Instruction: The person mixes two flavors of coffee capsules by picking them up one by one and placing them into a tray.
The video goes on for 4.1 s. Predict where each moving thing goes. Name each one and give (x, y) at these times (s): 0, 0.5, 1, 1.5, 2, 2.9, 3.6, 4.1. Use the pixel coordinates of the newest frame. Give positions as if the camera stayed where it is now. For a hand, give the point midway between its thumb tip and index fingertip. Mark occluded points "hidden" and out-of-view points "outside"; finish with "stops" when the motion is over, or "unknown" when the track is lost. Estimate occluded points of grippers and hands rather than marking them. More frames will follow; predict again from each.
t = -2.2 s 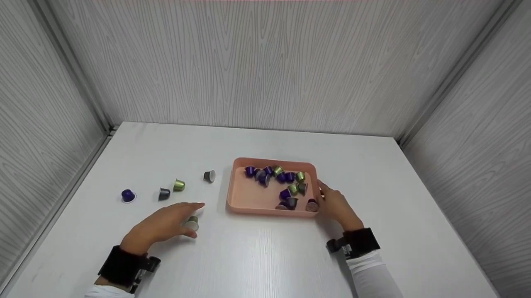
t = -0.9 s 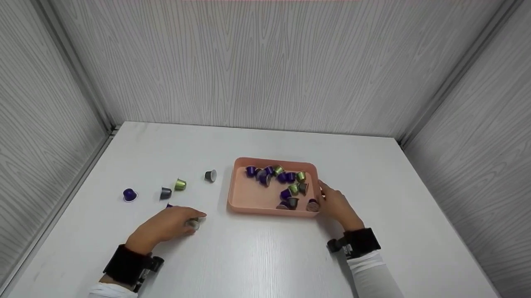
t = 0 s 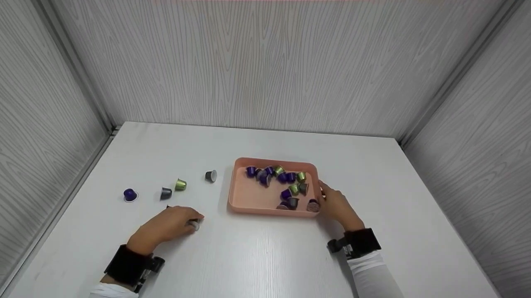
green coffee capsule: (193, 224) (196, 225) (202, 220) (213, 209) (227, 199) (246, 184) (263, 174) (271, 173)
left hand: (195, 219) (196, 219) (202, 214) (214, 204) (229, 195) (249, 182) (264, 169) (272, 171)

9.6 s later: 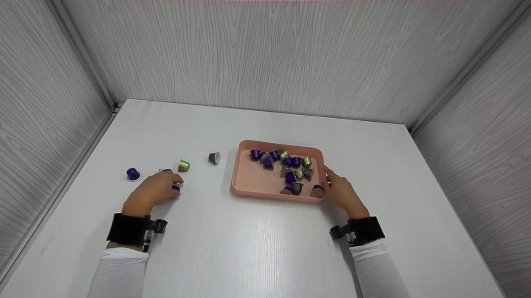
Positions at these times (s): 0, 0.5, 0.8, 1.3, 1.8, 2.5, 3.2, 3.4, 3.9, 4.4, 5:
purple coffee capsule: (176, 187) (178, 186) (183, 180) (204, 167) (226, 157) (246, 161) (254, 167) (256, 168) (253, 173) stops
left hand: (178, 184) (178, 185) (185, 178) (205, 163) (228, 153) (247, 158) (255, 161) (252, 159) (234, 154) (214, 154) (194, 150)

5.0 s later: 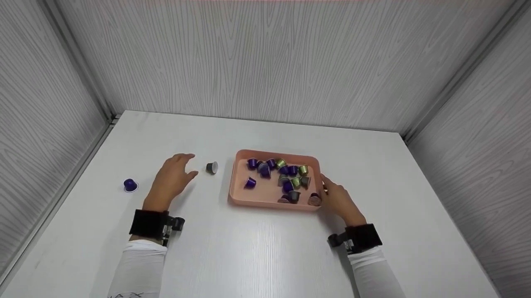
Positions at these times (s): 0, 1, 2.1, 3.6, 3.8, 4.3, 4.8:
green coffee capsule: (182, 176) (182, 176) (185, 178) (212, 174) (219, 174) (239, 174) (258, 175)
left hand: (192, 161) (182, 170) (183, 176) (213, 169) (219, 170) (240, 171) (256, 172)

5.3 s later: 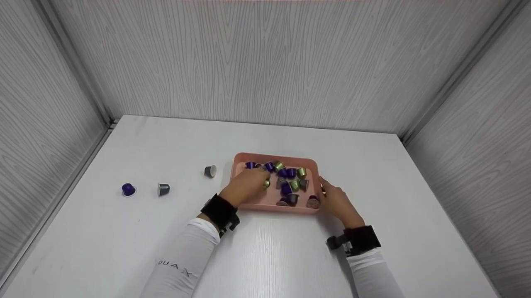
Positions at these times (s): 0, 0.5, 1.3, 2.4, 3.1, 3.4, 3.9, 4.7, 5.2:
green coffee capsule: (266, 184) (267, 189) (264, 200) stops
dark gray coffee capsule: (210, 171) (210, 171) (210, 171) (210, 171) (210, 171) (211, 175) (210, 176) (224, 175) (236, 177)
left hand: (263, 180) (266, 182) (245, 167) (217, 159) (213, 168) (211, 172) (210, 172) (224, 170) (234, 174)

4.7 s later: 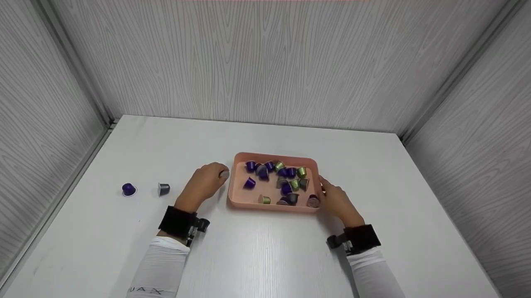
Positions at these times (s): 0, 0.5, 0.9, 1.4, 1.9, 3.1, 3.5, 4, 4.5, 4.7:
dark gray coffee capsule: (224, 175) (236, 176) (253, 175) (266, 178) (273, 178) (259, 185) stops
left hand: (224, 169) (234, 173) (249, 174) (262, 181) (266, 179) (246, 173) (229, 172) (201, 172) (182, 172) (177, 173)

